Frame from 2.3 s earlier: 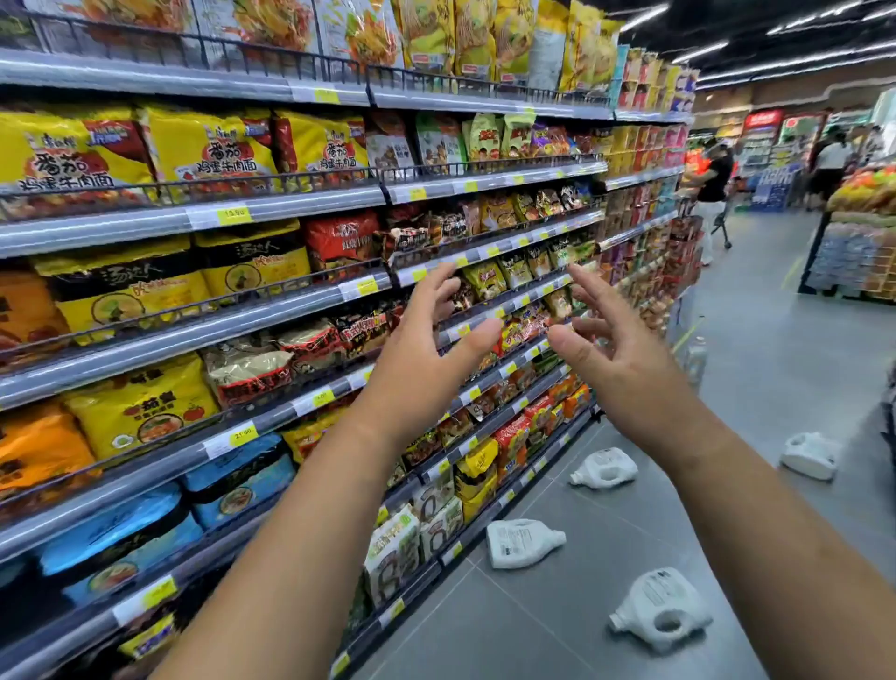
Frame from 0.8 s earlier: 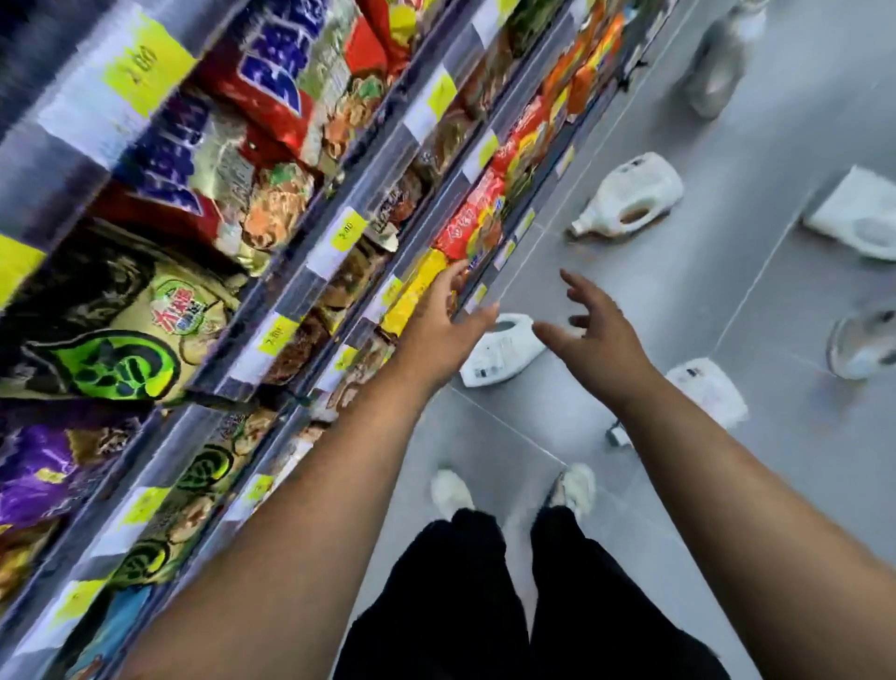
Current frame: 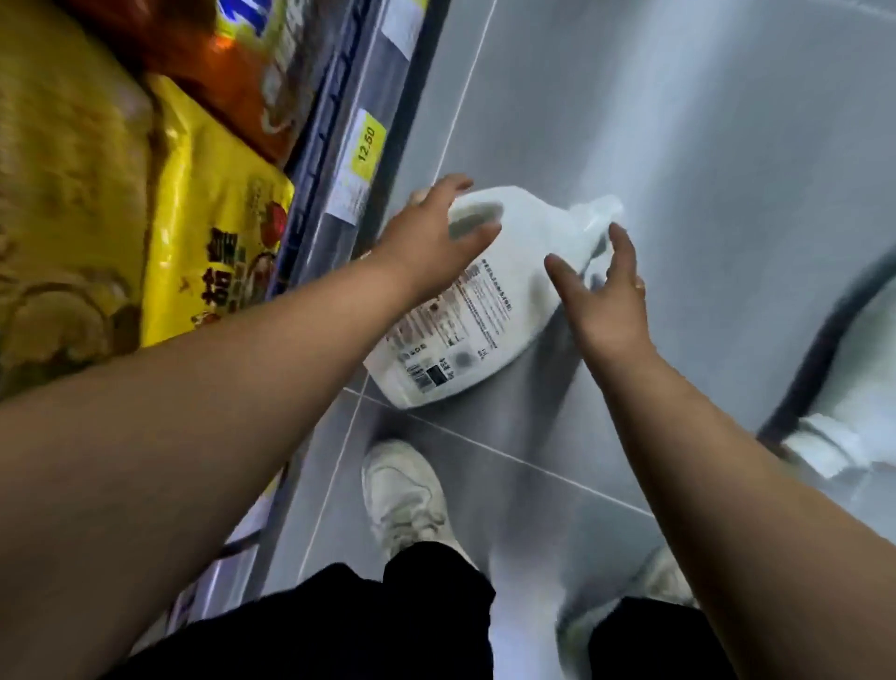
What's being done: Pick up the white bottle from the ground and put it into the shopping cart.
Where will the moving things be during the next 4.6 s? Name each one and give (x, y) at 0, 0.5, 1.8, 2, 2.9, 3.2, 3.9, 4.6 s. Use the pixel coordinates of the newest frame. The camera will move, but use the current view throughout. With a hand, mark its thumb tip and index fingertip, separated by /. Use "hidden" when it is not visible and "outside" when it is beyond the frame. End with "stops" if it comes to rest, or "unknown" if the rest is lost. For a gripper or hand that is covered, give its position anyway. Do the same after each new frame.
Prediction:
left hand: (499, 234)/(467, 190) (512, 249)/(484, 201) unknown
right hand: (546, 257)/(609, 221) (528, 227)/(590, 194) unknown

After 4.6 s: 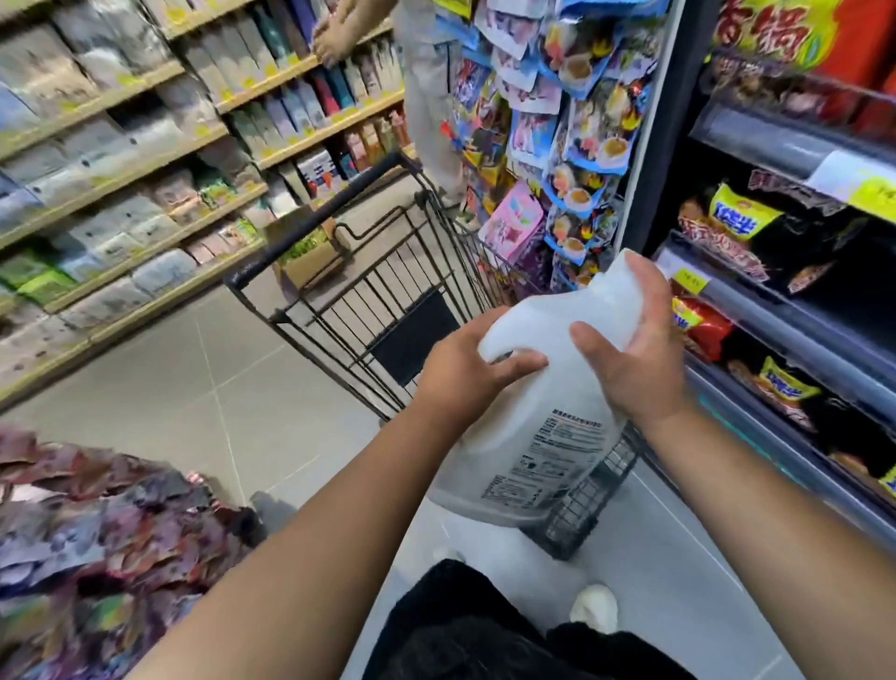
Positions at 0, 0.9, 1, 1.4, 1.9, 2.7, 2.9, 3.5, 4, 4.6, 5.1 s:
white detergent bottle: (543, 400) (517, 390) (518, 390) (533, 366) (525, 357) (489, 372) (490, 370) (490, 363) (490, 363) hidden hidden
left hand: (548, 354)/(526, 313) (488, 352)/(497, 320) (486, 355)/(495, 322) (486, 345)/(497, 315) (484, 337)/(495, 315) (447, 360)/(463, 331) (448, 357)/(463, 322) (553, 513)/(596, 423) outside unknown
right hand: (575, 317)/(624, 253) (505, 334)/(553, 317) (501, 333)/(549, 322) (495, 327)/(530, 312) (483, 325)/(510, 299) (469, 378)/(470, 334) (468, 381)/(507, 339) (603, 542)/(691, 522) unknown

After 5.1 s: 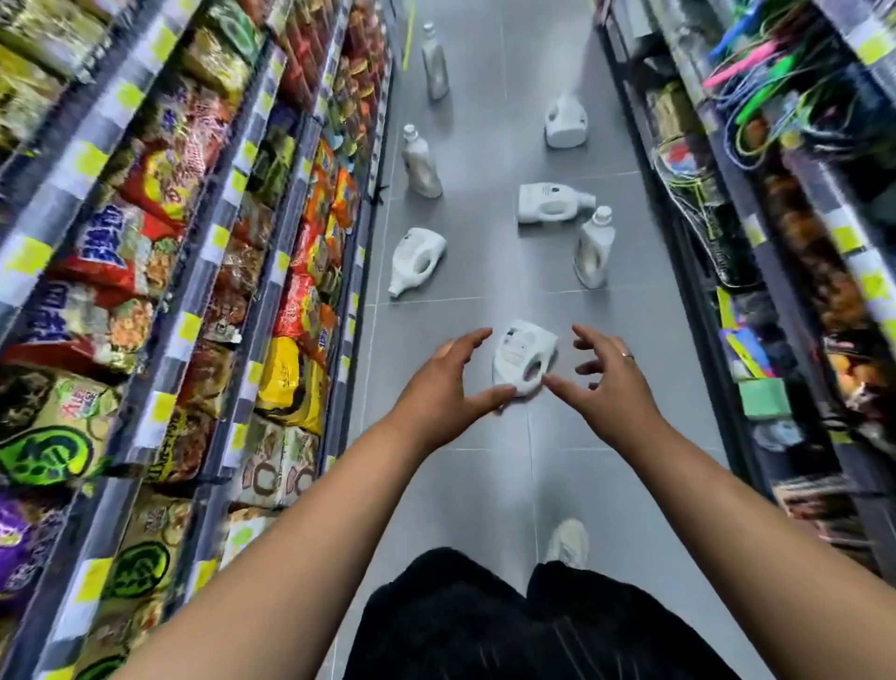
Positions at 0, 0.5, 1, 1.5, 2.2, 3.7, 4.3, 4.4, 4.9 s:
white detergent bottle: (522, 358) (522, 358) (522, 358) (522, 358) (522, 352) (570, 318) (675, 358) (689, 461) outside
left hand: (513, 390)/(488, 329) (491, 304)/(487, 271) (512, 345)/(511, 323) (514, 396)/(513, 376) (501, 394)/(501, 365) (565, 279)/(563, 260) (736, 236)/(770, 180) (797, 315)/(849, 248) unknown
right hand: (545, 380)/(571, 326) (515, 314)/(542, 286) (521, 354)/(541, 335) (526, 390)/(532, 359) (520, 390)/(516, 360) (565, 305)/(584, 289) (648, 302)/(767, 292) (674, 381)/(815, 389) unknown

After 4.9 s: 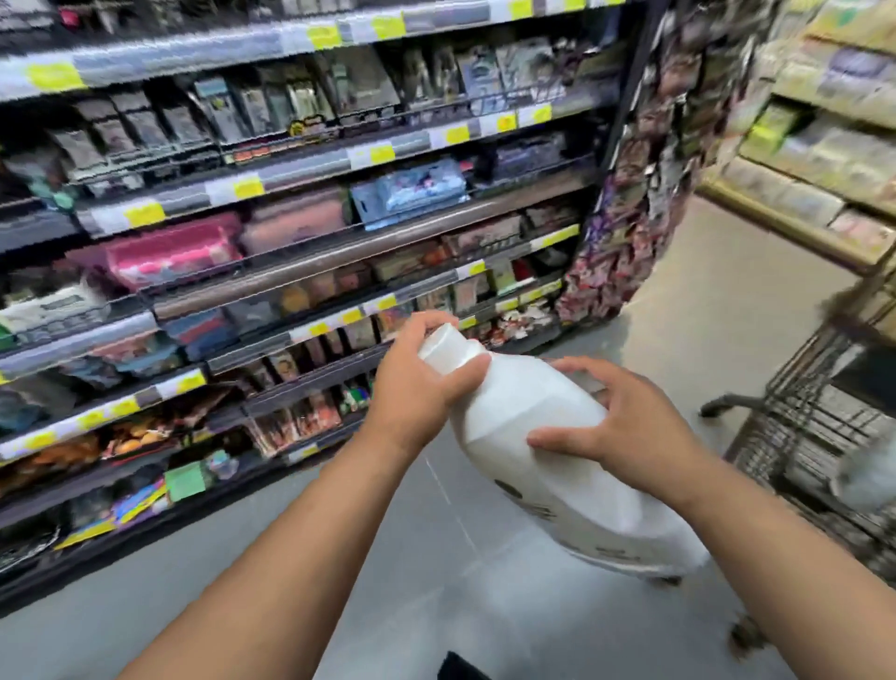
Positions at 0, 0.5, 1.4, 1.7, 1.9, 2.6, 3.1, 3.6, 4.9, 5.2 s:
white detergent bottle: (567, 460) outside outside outside outside outside outside outside hidden hidden
left hand: (505, 360)/(475, 324) (827, 277)/(812, 242) outside outside outside outside outside outside outside outside
right hand: (543, 440)/(560, 367) (851, 336)/(885, 299) outside outside (874, 371)/outside (845, 400)/outside (891, 405)/outside outside outside outside

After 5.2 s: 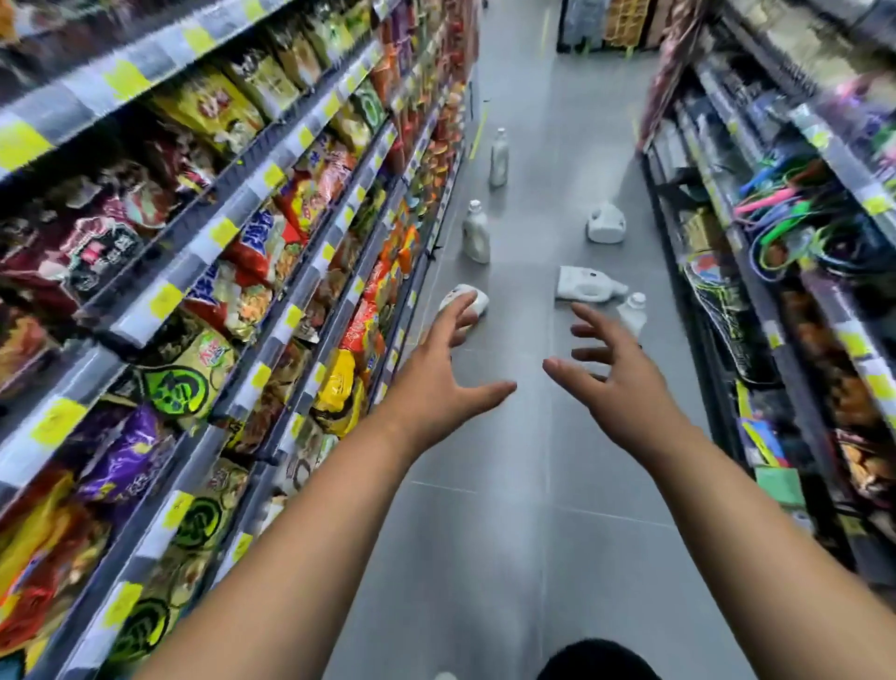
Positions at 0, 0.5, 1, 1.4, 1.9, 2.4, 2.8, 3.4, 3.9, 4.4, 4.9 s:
white detergent bottle: (631, 317) (631, 317) (631, 317) (631, 317) (631, 317) (631, 317) (631, 317) (635, 325) (631, 323) (660, 310) (721, 272)
left hand: (521, 377)/(485, 287) (641, 212)/(615, 167) (645, 165)/(648, 130) (649, 160)/(662, 138) (676, 189)/(690, 173) (655, 259)/(669, 247) (636, 303)/(654, 291) (641, 312)/(656, 298) (650, 305)/(656, 300) (688, 289)/(691, 283) (771, 244)/(781, 235)
right hand: (551, 352)/(580, 297) (667, 224)/(696, 184) (659, 187)/(690, 167) (665, 174)/(702, 159) (685, 197)/(720, 188) (655, 268)/(684, 269) (627, 311)/(659, 323) (618, 320)/(649, 329) (627, 310)/(649, 323) (658, 293)/(684, 310) (724, 243)/(763, 273)

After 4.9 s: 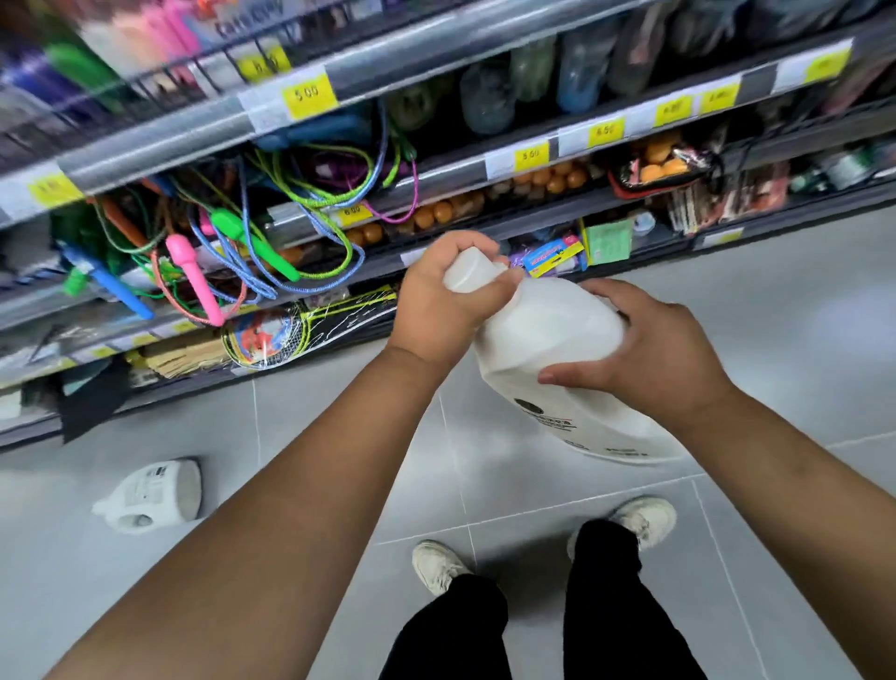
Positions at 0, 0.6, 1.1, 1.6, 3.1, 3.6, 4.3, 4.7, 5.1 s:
white detergent bottle: (567, 365) outside outside hidden hidden hidden outside outside outside
left hand: (518, 279)/(497, 260) outside unknown
right hand: (538, 377)/(569, 288) outside unknown

